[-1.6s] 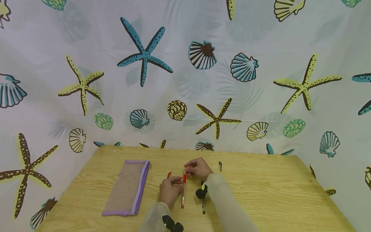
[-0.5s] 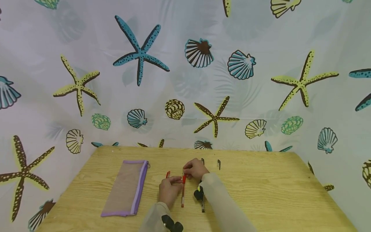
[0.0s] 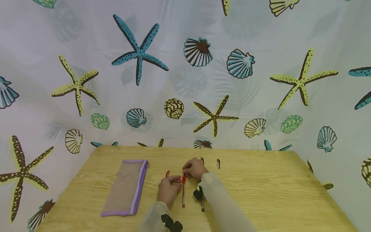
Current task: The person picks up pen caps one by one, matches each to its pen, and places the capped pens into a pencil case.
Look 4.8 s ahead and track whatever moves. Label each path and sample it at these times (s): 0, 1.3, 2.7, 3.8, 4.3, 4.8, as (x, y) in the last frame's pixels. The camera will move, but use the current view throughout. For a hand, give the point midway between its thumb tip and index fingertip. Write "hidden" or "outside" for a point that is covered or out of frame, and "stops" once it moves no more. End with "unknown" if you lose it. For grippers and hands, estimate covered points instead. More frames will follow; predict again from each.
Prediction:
left hand: (184, 177) (187, 174) (200, 180) (204, 184) stops
right hand: (185, 168) (189, 162) (204, 155) (204, 156) (202, 157) (201, 158)

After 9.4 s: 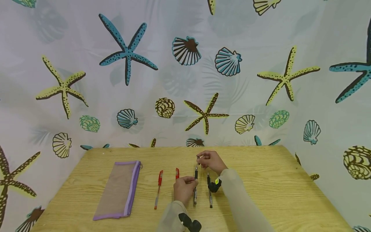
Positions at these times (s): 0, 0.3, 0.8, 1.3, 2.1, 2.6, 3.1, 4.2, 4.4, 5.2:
clear pen cap with black clip: (198, 160) (197, 161) (197, 163) (197, 164) (197, 165) stops
right hand: (197, 156) (197, 157) (196, 159) (196, 159) (197, 161) (197, 161) stops

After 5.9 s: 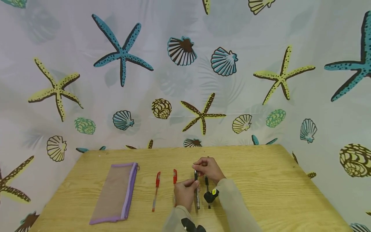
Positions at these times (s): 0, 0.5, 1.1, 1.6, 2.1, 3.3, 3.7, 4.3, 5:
black pen: (197, 188) (197, 188) (196, 188) (195, 188) (195, 188) (193, 183) (195, 187) (194, 178) (194, 178)
right hand: (194, 163) (193, 163) (194, 163) (192, 164) (191, 165) (191, 167) (191, 167) (194, 162) (207, 154)

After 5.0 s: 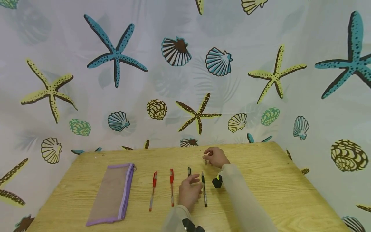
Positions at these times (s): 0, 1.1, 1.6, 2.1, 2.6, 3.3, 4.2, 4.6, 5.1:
right hand: (204, 154) (207, 154) (206, 154) (205, 156) (206, 159) (207, 161) (207, 159) (207, 156) (207, 153)

